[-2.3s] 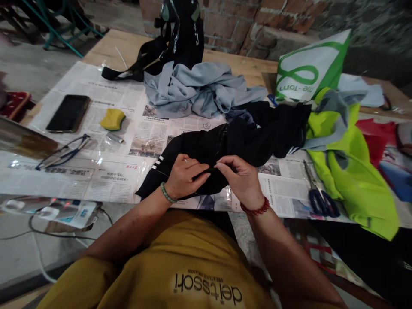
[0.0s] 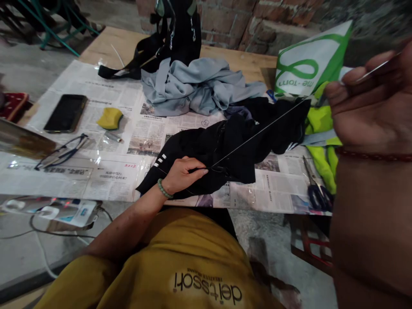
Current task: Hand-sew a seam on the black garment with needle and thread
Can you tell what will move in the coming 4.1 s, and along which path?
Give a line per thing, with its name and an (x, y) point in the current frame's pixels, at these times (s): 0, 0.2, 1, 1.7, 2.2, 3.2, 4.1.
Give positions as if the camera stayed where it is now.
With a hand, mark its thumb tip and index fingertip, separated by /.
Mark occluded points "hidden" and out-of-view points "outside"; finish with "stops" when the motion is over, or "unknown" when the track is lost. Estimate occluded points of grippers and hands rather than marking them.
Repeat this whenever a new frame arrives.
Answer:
sewing needle with thread: hidden hidden hidden (215, 159) (210, 164) (210, 162) (203, 163)

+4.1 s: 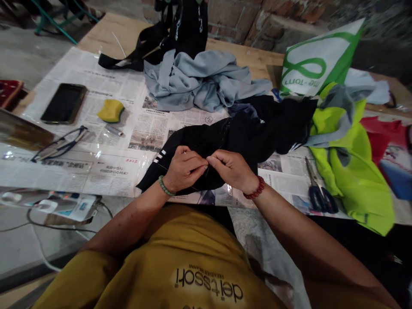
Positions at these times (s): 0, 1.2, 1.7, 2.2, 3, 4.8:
sewing needle with thread: (208, 160) (210, 168) (213, 169) (210, 168) (212, 159) hidden
right hand: (207, 158)/(216, 169) (213, 170)/(212, 168) (216, 170)/(216, 169) (212, 171)/(213, 171) (223, 155)/(221, 155) unknown

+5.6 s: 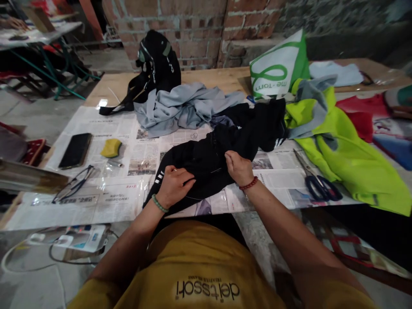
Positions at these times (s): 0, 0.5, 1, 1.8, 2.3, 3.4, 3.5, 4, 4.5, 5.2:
sewing needle with thread: (226, 154) (228, 155) (229, 155) (242, 142) hidden (209, 182) (209, 182) (209, 177) (207, 171) (210, 172)
left hand: (195, 179)/(194, 180) (161, 174)/(167, 168) (202, 173)/(201, 171) (199, 174)/(200, 174) (200, 174)/(202, 174) (203, 179)/(206, 179) (203, 179)/(207, 180) (206, 181)/(209, 180) (204, 178)/(209, 176) (204, 177)/(208, 175)
right hand: (226, 157)/(224, 154) (229, 156)/(226, 155) (231, 156)/(227, 155) (245, 143)/(242, 141) unknown

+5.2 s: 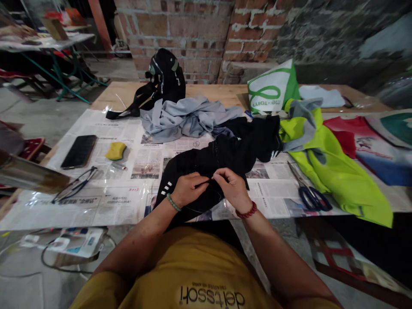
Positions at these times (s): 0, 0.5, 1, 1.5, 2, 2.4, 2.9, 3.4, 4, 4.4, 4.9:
black garment with white stripes: (217, 160) (217, 160) (216, 160) (217, 160) (216, 161) (217, 162) (217, 167) (219, 167) (223, 166) (223, 166) (221, 162)
sewing needle with thread: (212, 178) (215, 175) (209, 178) (228, 163) (256, 141) (279, 138) (230, 167) (233, 165) (237, 164) (239, 166) (245, 164)
left hand: (207, 182)/(210, 181) (208, 182)/(209, 185) (206, 181)/(208, 182) (209, 190)/(209, 193) (204, 184)/(206, 186) (203, 182)/(204, 185) stops
right hand: (215, 175)/(213, 177) (219, 164)/(219, 168) (211, 178)/(211, 176) (227, 159)/(229, 162) (263, 135)/(264, 138) (289, 137)/(287, 138) (231, 163)/(230, 164) (234, 163)/(232, 164) (238, 162)/(235, 163) (242, 162)/(239, 164) (248, 160)/(245, 160)

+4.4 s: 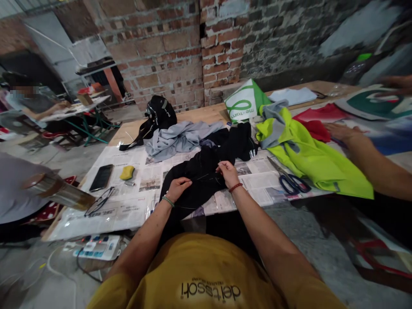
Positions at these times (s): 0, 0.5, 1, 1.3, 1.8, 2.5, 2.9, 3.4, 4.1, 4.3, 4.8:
black garment with white stripes: (205, 167) (202, 165) (201, 161) (201, 160) (200, 161) (198, 161) stops
sewing needle with thread: (218, 166) (220, 163) (199, 170) (196, 172) (193, 177) (193, 179) (192, 178) (191, 175) (190, 181) (190, 180) (189, 177)
right hand: (219, 162)/(219, 165) (220, 159)/(220, 160) (199, 169)/(197, 170) (198, 172)/(195, 173) (197, 176)/(193, 178) (196, 177)/(192, 180) (191, 172)/(192, 169) (188, 168)/(195, 177) (196, 166)/(193, 164) (193, 179)/(190, 176) (191, 176)/(190, 179)

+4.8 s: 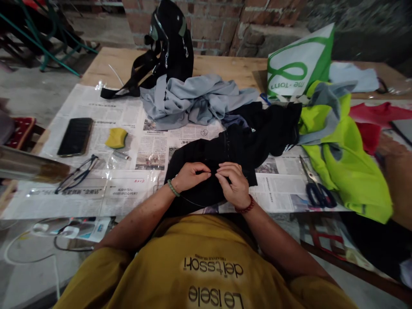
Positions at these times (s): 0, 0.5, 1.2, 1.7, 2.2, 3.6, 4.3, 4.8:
sewing needle with thread: (216, 174) (215, 173) (247, 131) (291, 98) (273, 122) (206, 177) (207, 175) (209, 170)
left hand: (210, 174)/(211, 175) (211, 174)/(212, 176) (209, 174)/(209, 176) (209, 174)/(209, 175) (201, 174)/(202, 172) (204, 174)/(206, 176) stops
right hand: (219, 174)/(216, 177) (218, 172)/(218, 174) (254, 128)/(251, 131) (301, 92)/(300, 97) (278, 116)/(272, 120) (208, 181)/(205, 185) (209, 178)/(206, 180) (212, 178)/(213, 178)

